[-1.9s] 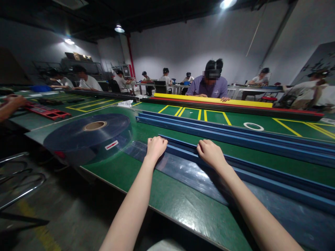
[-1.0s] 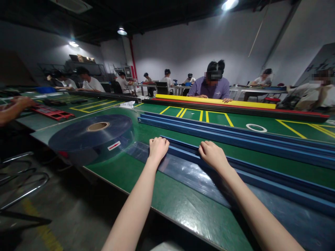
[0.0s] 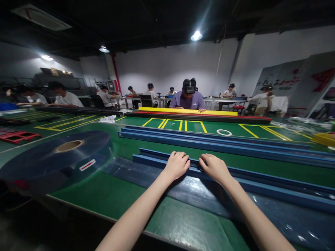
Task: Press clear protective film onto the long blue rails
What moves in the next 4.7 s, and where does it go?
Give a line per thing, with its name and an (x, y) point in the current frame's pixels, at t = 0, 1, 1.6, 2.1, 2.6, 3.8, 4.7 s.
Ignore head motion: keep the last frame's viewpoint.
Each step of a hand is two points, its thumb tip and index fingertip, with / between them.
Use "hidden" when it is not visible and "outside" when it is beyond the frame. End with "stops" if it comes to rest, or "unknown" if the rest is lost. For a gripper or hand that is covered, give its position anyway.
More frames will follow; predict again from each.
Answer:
long blue rail: (226, 177) (235, 175) (224, 172) (212, 164) (205, 158) (202, 150) (203, 148)
left hand: (189, 160)/(190, 159) (169, 151)/(171, 153) (190, 157)/(188, 157) (182, 151)/(182, 151) (175, 145)/(175, 144) (172, 140)/(173, 139) (169, 137)/(170, 136)
right hand: (201, 158)/(201, 163) (215, 161)/(217, 165) (211, 158)/(212, 165) (213, 161)/(212, 155) (205, 158)/(208, 145) (197, 149)/(202, 141) (192, 144)/(198, 139)

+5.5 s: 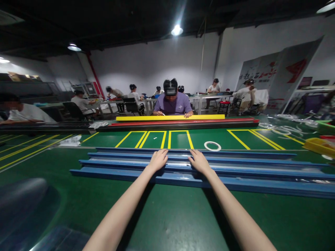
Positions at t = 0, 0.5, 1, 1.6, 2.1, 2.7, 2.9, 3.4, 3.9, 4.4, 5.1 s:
long blue rail: (188, 153) (188, 154) (188, 153) (186, 145) (193, 167) (200, 193) (197, 193) (186, 191) (169, 189) (155, 188) (137, 188)
left hand: (167, 155)/(169, 151) (176, 156)/(174, 150) (177, 153)/(173, 149) (176, 149)/(172, 137) (187, 178)/(179, 158) (204, 209)/(192, 181) (195, 207)/(185, 182) (165, 201)/(160, 180) (137, 194)/(137, 178) (153, 198)/(156, 185) (165, 192)/(169, 185)
right hand: (189, 157)/(189, 150) (184, 156)/(187, 151) (182, 155)/(190, 152) (185, 150)/(193, 140) (199, 178)/(208, 163) (216, 207)/(224, 191) (208, 206)/(216, 192) (178, 201)/(186, 187) (199, 206)/(202, 185) (199, 203)/(203, 185) (194, 208)/(197, 188)

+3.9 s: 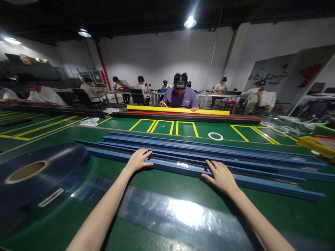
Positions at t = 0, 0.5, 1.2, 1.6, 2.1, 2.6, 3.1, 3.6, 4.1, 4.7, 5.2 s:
long blue rail: (177, 165) (166, 164) (152, 162) (137, 160) (124, 159) (122, 160) (120, 162) (122, 163) stops
clear protective film strip: hidden hidden hidden hidden hidden (198, 216) (196, 215) (199, 211) (198, 200) (196, 175) (196, 171)
left hand: (153, 163)/(152, 153) (167, 165)/(169, 158) (176, 163)/(179, 159) (158, 160)/(162, 157) (190, 172)/(188, 163) (187, 174)/(186, 167) (185, 174)/(186, 167) (186, 174)/(186, 169) (190, 180)/(191, 178) (189, 182)/(197, 174) (187, 179)/(193, 167)
right hand: (203, 174)/(206, 161) (203, 173)/(206, 162) (199, 175)/(201, 163) (217, 182)/(216, 168) (197, 177)/(199, 164) (198, 180)/(200, 167) (200, 216)/(204, 207) (202, 216)/(204, 209) (202, 203)/(201, 203) (204, 178)/(202, 176) (202, 180)/(201, 164)

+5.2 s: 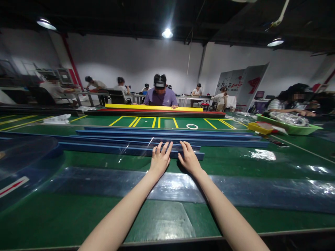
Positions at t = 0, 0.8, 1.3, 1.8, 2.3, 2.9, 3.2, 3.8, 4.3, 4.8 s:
clear protective film strip: (175, 149) (175, 150) (175, 150) (175, 150) (174, 150) (173, 150) (170, 149) (168, 149) (165, 148) (160, 148)
left hand: (168, 156)/(173, 143) (169, 156)/(171, 149) (166, 155)/(166, 148) (172, 157)/(175, 149) (172, 157)/(176, 149) (172, 158)/(175, 151) (169, 156)/(172, 149) (168, 156)/(170, 152) (171, 159)/(175, 152) (171, 158)/(174, 151)
right hand: (180, 153)/(179, 141) (183, 154)/(184, 144) (202, 150)/(208, 156) (201, 150)/(204, 156) (191, 152)/(195, 157) (192, 150)/(197, 152) (189, 152)/(187, 153) (184, 151)/(185, 155) (180, 155)/(180, 158) (184, 152)/(186, 157)

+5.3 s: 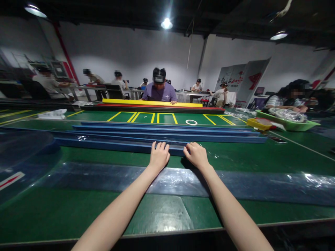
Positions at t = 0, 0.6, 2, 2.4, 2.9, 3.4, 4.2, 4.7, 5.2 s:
clear protective film strip: (154, 144) (148, 143) (133, 142) (127, 141) (122, 141) (116, 140) (108, 141) stops
right hand: (185, 147)/(187, 151) (184, 148)/(187, 152) (178, 153)/(178, 153) (178, 153)/(179, 153) (179, 153)/(180, 152) (201, 142)/(199, 143) (194, 147)/(192, 149) (193, 147)/(192, 151) unknown

